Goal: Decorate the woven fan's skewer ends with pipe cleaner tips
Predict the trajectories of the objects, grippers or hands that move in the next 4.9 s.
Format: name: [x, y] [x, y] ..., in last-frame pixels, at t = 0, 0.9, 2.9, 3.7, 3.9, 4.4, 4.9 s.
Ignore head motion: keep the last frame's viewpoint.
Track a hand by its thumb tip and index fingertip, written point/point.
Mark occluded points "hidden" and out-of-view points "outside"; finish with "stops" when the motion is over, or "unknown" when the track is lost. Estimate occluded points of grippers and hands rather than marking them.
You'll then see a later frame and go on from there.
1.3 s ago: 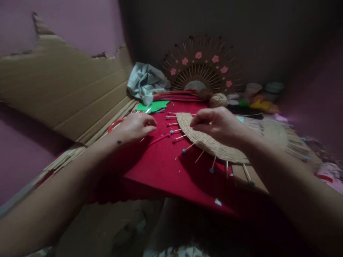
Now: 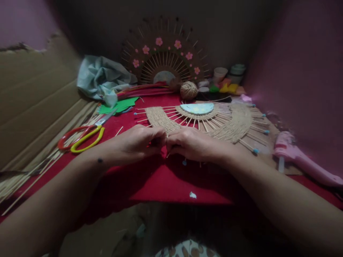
left hand: [159, 150]/[159, 149] [162, 151]/[167, 143] [164, 150]/[168, 143] [164, 145]/[172, 120] [159, 143]/[161, 122] [169, 153]/[179, 131] [164, 144]/[169, 129]
right hand: [172, 151]/[170, 156] [169, 152]/[166, 157] [169, 151]/[168, 155] [169, 143]/[168, 147] [169, 141]/[168, 145] [170, 140]/[167, 145] [167, 148]/[166, 151]

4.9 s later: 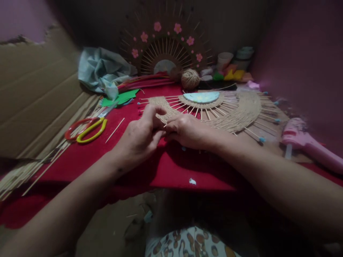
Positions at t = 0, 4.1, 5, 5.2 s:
pink pipe cleaner: [163, 138] [171, 96] [204, 134] hidden
right hand: [167, 137]/[166, 140] [175, 110]/[178, 109] [208, 132]/[209, 135] [208, 140]/[203, 144]

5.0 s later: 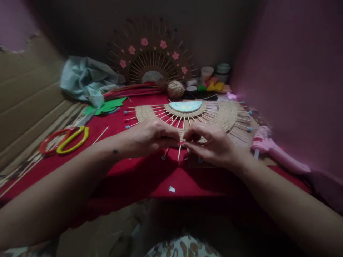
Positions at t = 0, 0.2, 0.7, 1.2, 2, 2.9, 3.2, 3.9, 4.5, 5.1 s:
pink pipe cleaner: [182, 143] hidden hidden hidden hidden hidden hidden [168, 157] [169, 156] [170, 154]
left hand: [178, 144]/[176, 150] [173, 153]/[170, 162] [176, 156]/[173, 162] [177, 156]/[173, 160] [176, 154]/[176, 159] [172, 153]/[168, 159] [170, 152]/[167, 157] [167, 150]/[165, 156] stops
right hand: [185, 141]/[186, 144] [187, 148]/[183, 152] [179, 153]/[181, 158] [178, 154]/[180, 159] [178, 155]/[177, 157] [178, 161]/[177, 162] [176, 158]/[174, 158] [173, 154]/[170, 160] [173, 152]/[171, 156] [177, 152]/[174, 156]

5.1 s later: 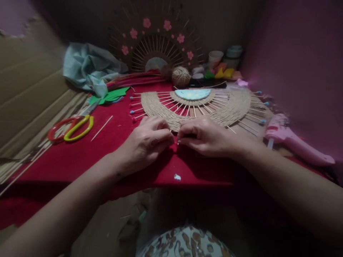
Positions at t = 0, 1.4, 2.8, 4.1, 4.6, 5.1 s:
pink pipe cleaner: [175, 142] [172, 145] [171, 140] hidden [170, 149] [172, 149]
left hand: [172, 140]/[171, 145] [173, 140]/[172, 145] [169, 141]/[167, 142] [178, 144]/[173, 150] [155, 137]/[159, 133] [172, 144]/[171, 144]
right hand: [182, 140]/[179, 144] [177, 141]/[176, 144] [174, 132]/[175, 138] [174, 133]/[173, 136] [170, 135]/[171, 139] [172, 131]/[169, 136]

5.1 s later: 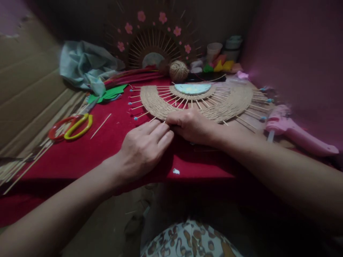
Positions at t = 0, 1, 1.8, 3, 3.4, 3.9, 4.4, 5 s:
left hand: [169, 138]/[169, 139] [158, 138]/[161, 139] [145, 136]/[142, 135] [154, 136]/[152, 141] [149, 135]/[150, 137] [150, 137]/[153, 137] [152, 136]/[154, 136] [153, 137]/[156, 136]
right hand: [170, 126]/[167, 132] [173, 135]/[170, 139] [157, 130]/[149, 129] [154, 134]/[153, 136] [163, 132]/[159, 134] [159, 128]/[159, 133] stops

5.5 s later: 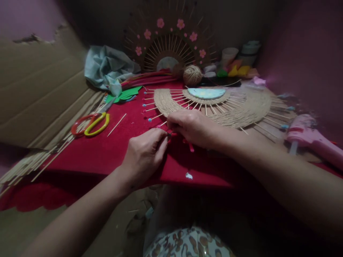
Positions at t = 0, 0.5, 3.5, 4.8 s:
red and yellow handled scissors: [100, 116] [100, 116] [141, 198] [153, 188]
left hand: [168, 139]/[169, 141] [168, 137]/[171, 139] [117, 245]/[139, 244] [170, 198]/[164, 210]
right hand: [175, 129]/[172, 131] [174, 130]/[173, 132] [190, 146]/[192, 149] [192, 144]/[194, 150]

